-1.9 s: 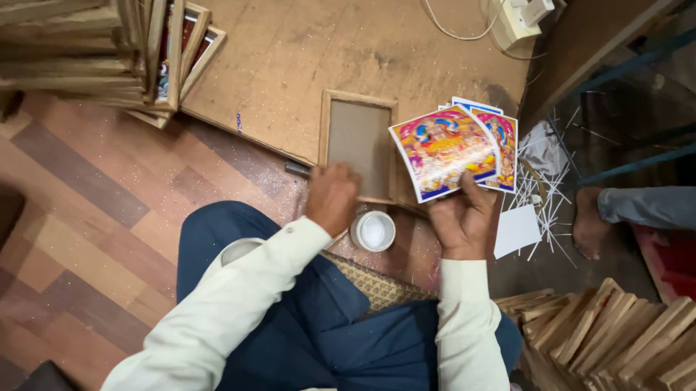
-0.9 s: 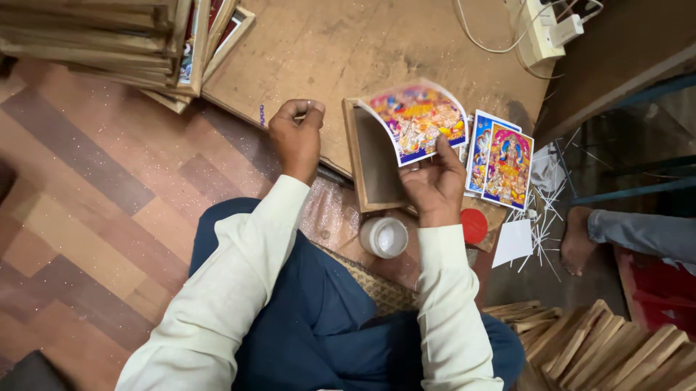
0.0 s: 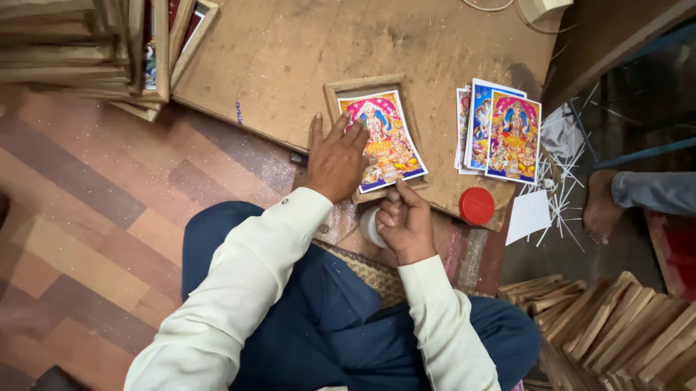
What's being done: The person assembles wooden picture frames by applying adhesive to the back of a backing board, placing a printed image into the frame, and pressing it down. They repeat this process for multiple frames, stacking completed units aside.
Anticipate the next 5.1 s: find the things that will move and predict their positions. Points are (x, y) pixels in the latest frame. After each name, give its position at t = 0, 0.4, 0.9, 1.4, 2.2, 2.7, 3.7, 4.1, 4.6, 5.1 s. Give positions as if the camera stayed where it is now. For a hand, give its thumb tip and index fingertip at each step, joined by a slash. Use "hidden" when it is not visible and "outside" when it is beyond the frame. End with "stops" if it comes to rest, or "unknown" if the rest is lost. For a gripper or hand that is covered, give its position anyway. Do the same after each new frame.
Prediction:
left hand: (373, 159)/(366, 130) (373, 161)/(366, 125) (369, 159)/(368, 120) (379, 177)/(371, 121) (375, 164)/(369, 116) (360, 149)/(368, 113) (365, 134)/(356, 101) (345, 123)/(341, 113) (361, 152)/(352, 118) (359, 183)/(349, 108)
right hand: (402, 180)/(400, 188) (395, 185)/(395, 186) (389, 182)/(385, 178) (420, 194)/(449, 157) (393, 203)/(421, 165) (371, 168)/(408, 132) (354, 176)/(418, 130) (355, 140)/(407, 95) (361, 184)/(403, 116) (386, 179)/(425, 106)

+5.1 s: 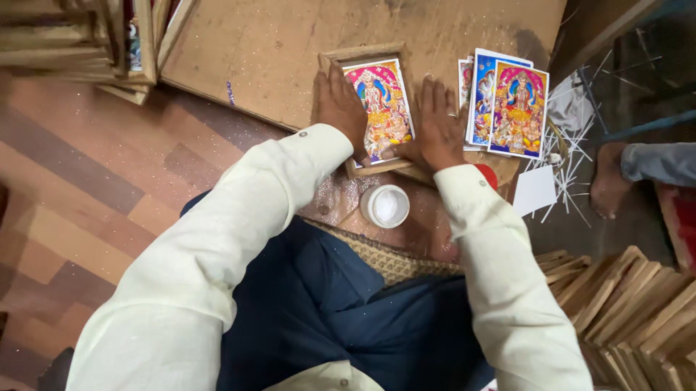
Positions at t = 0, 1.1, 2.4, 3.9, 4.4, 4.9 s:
left hand: (360, 162)/(347, 84) (402, 108)/(395, 64) (371, 148)/(374, 137) outside unknown
right hand: (387, 157)/(426, 79) (399, 150)/(446, 86) (419, 144)/(463, 112) (458, 146)/(487, 124) (447, 146)/(481, 123) (473, 147)/(569, 134)

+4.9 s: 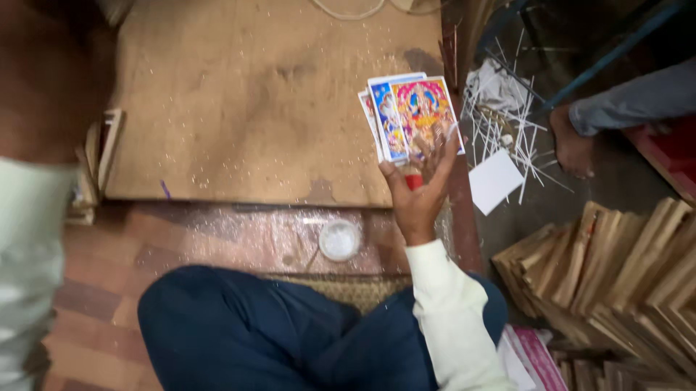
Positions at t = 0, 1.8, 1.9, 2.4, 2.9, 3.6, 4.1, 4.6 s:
wooden picture frame with grey backing: hidden (288, 178) (292, 175) (294, 166) (300, 166) stops
colourful deity print with white back: (495, 180) (496, 193) (504, 187) (323, 136) (318, 156) (307, 167) stops
right hand: (381, 167)/(453, 129) (516, 181)/(534, 161) (534, 179)/(545, 171) (345, 136)/(384, 71) (341, 191)/(390, 166) (343, 187)/(339, 168) (338, 179)/(320, 161) (377, 172)/(357, 150)

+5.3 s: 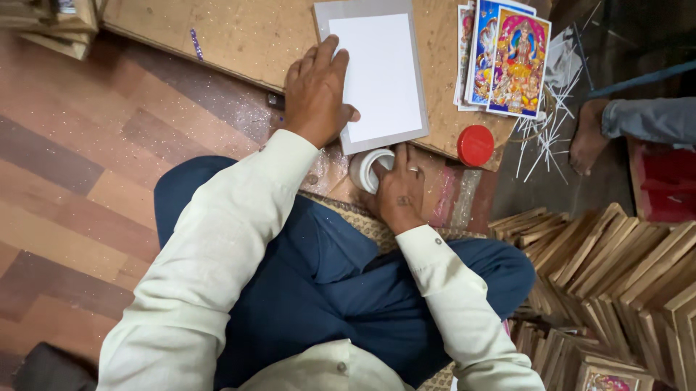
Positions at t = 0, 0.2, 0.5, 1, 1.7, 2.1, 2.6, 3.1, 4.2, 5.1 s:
left hand: (354, 117)/(344, 56) (353, 118)/(343, 55) (349, 120)/(340, 54) (352, 113)/(345, 48) (353, 116)/(347, 53) (352, 118)/(345, 53) (350, 116)/(344, 48) (349, 114)/(347, 50) (347, 102)/(346, 47) (346, 110)/(344, 60)
right hand: (361, 198)/(373, 162) (354, 193)/(370, 173) (355, 190)/(379, 166) (372, 187)/(383, 162) (379, 98)/(383, 73) (416, 90)/(420, 71) (369, 103)/(365, 81) (412, 44)/(415, 24) (362, 53)/(341, 26) (402, 145)/(387, 120)

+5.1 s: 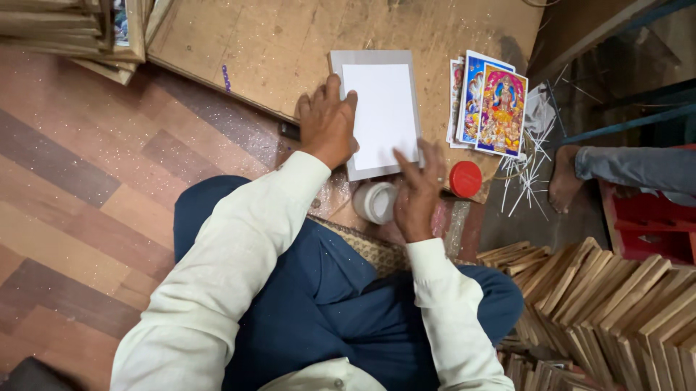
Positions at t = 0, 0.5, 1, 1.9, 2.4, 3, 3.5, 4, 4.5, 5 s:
wooden picture frame with grey backing: (376, 113) (376, 113) (376, 113) (345, 44) (340, 81) (359, 88) (355, 87) (355, 102) (360, 100) (360, 100)
colourful deity print with white back: (381, 116) (381, 116) (381, 116) (483, 172) (457, 176) (394, 55) (369, 74) (362, 95) (403, 87) (430, 122)
left hand: (350, 144)/(351, 100) (351, 147)/(351, 97) (352, 148)/(350, 98) (363, 112)/(353, 87) (311, 134)/(315, 114) (331, 128)/(307, 107) (334, 128)/(310, 110) (328, 138)/(314, 131) (348, 94)/(346, 63) (390, 126)/(393, 117)
right hand: (400, 177)/(387, 154) (422, 179)/(412, 155) (386, 189)/(378, 153) (510, 201)/(504, 186) (477, 186)/(475, 167) (425, 77)/(413, 69) (399, 104)/(393, 106) (387, 128)/(388, 136) (417, 118)/(419, 140) (462, 139)/(467, 115)

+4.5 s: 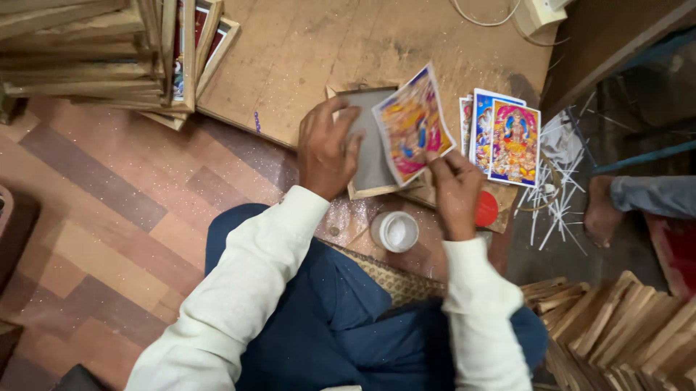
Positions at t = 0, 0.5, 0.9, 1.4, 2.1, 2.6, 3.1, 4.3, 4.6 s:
colourful deity print with white back: (414, 125) (435, 155) (401, 125) (375, 138) (377, 139) (377, 138) (372, 137) stops
left hand: (360, 133)/(357, 107) (397, 159)/(399, 151) (365, 131)/(366, 127) (332, 112)/(327, 100) (365, 158)/(371, 135) (358, 162)/(368, 136) (365, 180)/(366, 131) (367, 182)/(390, 136) (365, 181)/(382, 121)
right hand: (428, 152)/(430, 172) (464, 169)/(466, 147) (411, 202)/(407, 188) (393, 170)/(396, 180) (391, 172)/(395, 185) (400, 190)/(398, 187) (405, 197)/(424, 165) (409, 194)/(420, 162) (406, 197)/(419, 161)

